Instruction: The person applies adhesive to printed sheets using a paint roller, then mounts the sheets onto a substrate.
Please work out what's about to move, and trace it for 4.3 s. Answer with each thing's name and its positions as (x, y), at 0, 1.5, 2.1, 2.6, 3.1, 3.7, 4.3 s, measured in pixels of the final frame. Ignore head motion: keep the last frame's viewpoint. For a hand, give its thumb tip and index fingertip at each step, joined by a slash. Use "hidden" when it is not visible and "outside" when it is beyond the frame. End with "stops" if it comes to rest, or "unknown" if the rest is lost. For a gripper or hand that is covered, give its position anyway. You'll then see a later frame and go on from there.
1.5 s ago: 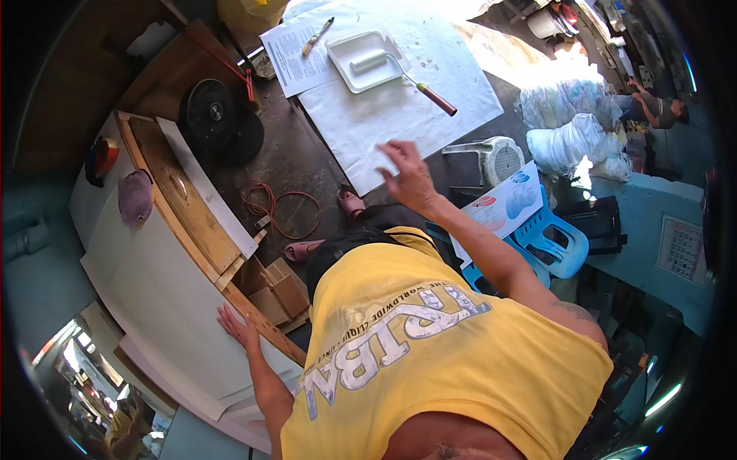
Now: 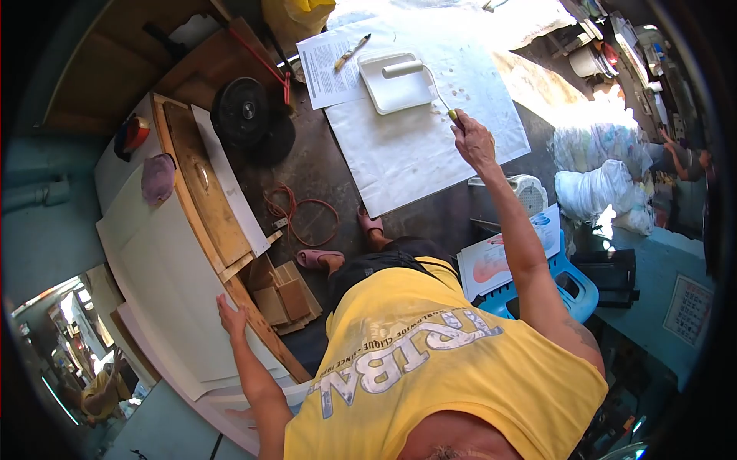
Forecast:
small paint roller: (431, 79) (425, 99) (421, 88) (423, 97) (420, 101) (414, 99) (413, 100)
left hand: (242, 304)/(220, 292) (241, 298)/(220, 292) (241, 297)/(220, 292) (241, 297)/(220, 292) (241, 297)/(220, 291) (242, 297)/(220, 292) (247, 314)/(224, 308)
right hand: (454, 127)/(455, 109) (459, 138)/(449, 137) (442, 117)/(443, 114) (458, 116)/(454, 125) (469, 135)/(452, 137) (454, 135)/(442, 139) (438, 135)/(427, 148)

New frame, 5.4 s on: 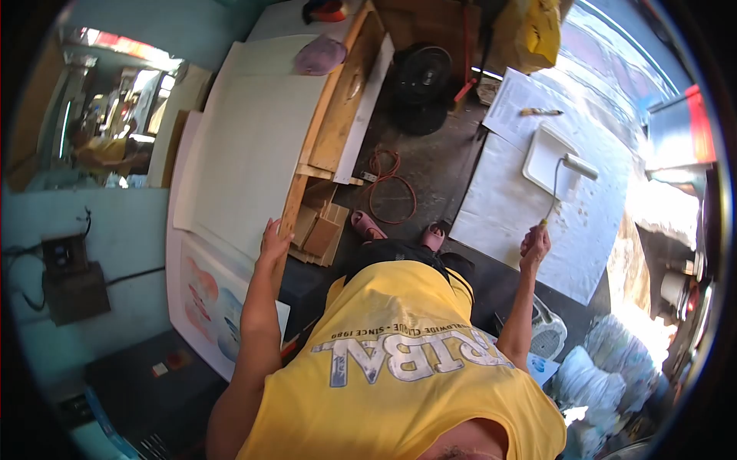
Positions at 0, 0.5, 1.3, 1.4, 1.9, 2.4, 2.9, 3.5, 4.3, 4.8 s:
small paint roller: (556, 187) (411, 137) (244, 152) (245, 152) (259, 149) (263, 142) (262, 125) (282, 120) (263, 102) (331, 101)
left hand: (292, 236)/(279, 218) (267, 242)/(250, 231) (242, 242)/(229, 236) stops
right hand: (544, 223)/(533, 230) (444, 181)/(449, 177) (262, 155)/(263, 149) (264, 155)/(264, 149) (281, 153)/(277, 148) (285, 146)/(280, 140) (284, 129)/(288, 124) (300, 122)/(302, 117) (279, 98)/(283, 95) (361, 109)/(359, 98)

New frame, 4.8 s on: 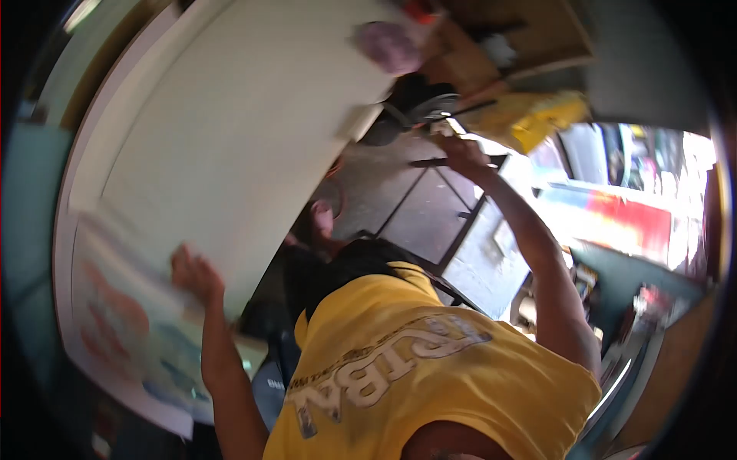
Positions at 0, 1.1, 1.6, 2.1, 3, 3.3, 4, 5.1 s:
small paint roller: (398, 116) (342, 43) (415, 104) (359, 32) (399, 72) (428, 109) (266, 125) (306, 109)
right hand: (438, 153)/(435, 138) (382, 58)/(374, 48) (458, 126)/(456, 117) (400, 53)/(395, 47) (434, 90)/(429, 81) (464, 131)/(460, 123) (309, 149)/(316, 147) (344, 137)/(351, 132)

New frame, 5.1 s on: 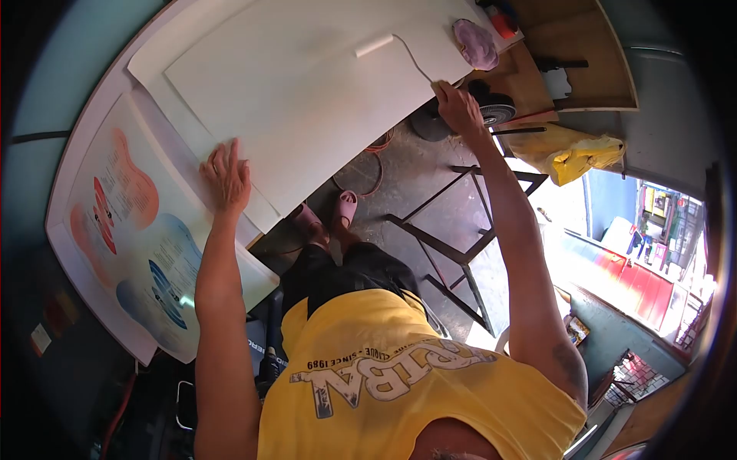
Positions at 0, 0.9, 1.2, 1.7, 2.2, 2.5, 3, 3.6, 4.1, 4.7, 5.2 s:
small paint roller: (411, 55) (435, 63) (459, 123) (344, 67) (332, 73) (386, 130) (381, 90) (418, 154) (308, 88) (367, 156) (318, 127)
left hand: (246, 163)/(236, 140) (247, 162)/(237, 139) (246, 162)/(236, 139) (234, 164)/(226, 144) (234, 164)/(226, 145) (233, 163)/(226, 145) (230, 158)/(224, 137) (226, 153)/(218, 130) (219, 153)/(214, 130) (219, 153)/(217, 131) (211, 146)/(213, 127)
right hand: (437, 88)/(441, 88) (459, 94)/(459, 92) (484, 159)/(484, 150) (376, 103)/(379, 101) (363, 104)/(367, 104) (415, 172)/(415, 162) (414, 134)/(415, 129) (448, 195)/(448, 186) (342, 126)/(346, 124) (395, 202)/(394, 191) (356, 176)/(356, 167)

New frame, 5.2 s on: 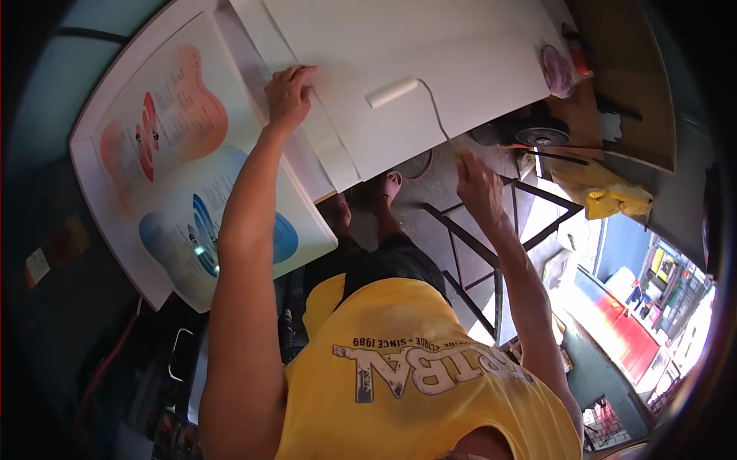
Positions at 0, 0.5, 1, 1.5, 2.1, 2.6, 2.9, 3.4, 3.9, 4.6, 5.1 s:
small paint roller: (434, 105) (388, 80) (436, 180) (377, 96) (376, 96) (418, 187) (416, 133) (381, 101) (435, 183) (441, 172) (444, 68)
left hand: (304, 89)/(314, 70) (295, 90)/(313, 68) (297, 85)/(315, 69) (309, 71)/(309, 65) stops
right hand: (459, 161)/(461, 153) (413, 127)/(418, 125) (453, 231)/(458, 221) (398, 146)/(403, 142) (396, 147)/(404, 143) (435, 246)/(441, 232) (437, 195)/(439, 189) (404, 145)/(411, 142) (454, 240)/(457, 230) (458, 221)/(462, 216) (463, 112)/(463, 107)

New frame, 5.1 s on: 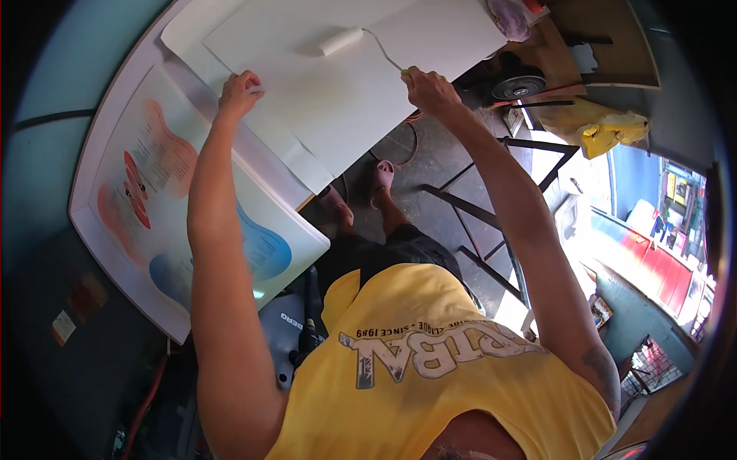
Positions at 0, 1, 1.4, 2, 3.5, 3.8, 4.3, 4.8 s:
small paint roller: (380, 46) (433, 52) (524, 179) (589, 278) (578, 246) (576, 242) (575, 238) (573, 237)
small white scrap: (256, 89) (252, 93) (252, 93) hidden (392, 126) (396, 127) (402, 127) (411, 138)
left hand: (260, 94)/(256, 84) (258, 97)/(254, 86) (257, 94)/(253, 84) (242, 74)/(238, 66) (398, 132)/(399, 120) (401, 136)/(405, 125) (408, 135)/(410, 125) (420, 138)/(423, 130)
right hand: (411, 83)/(411, 78) (455, 85)/(456, 87) (527, 223)/(525, 221) (576, 293)/(569, 295) (567, 267)/(562, 257) (565, 260)/(560, 253) (562, 254)/(555, 248) (559, 250)/(551, 251)

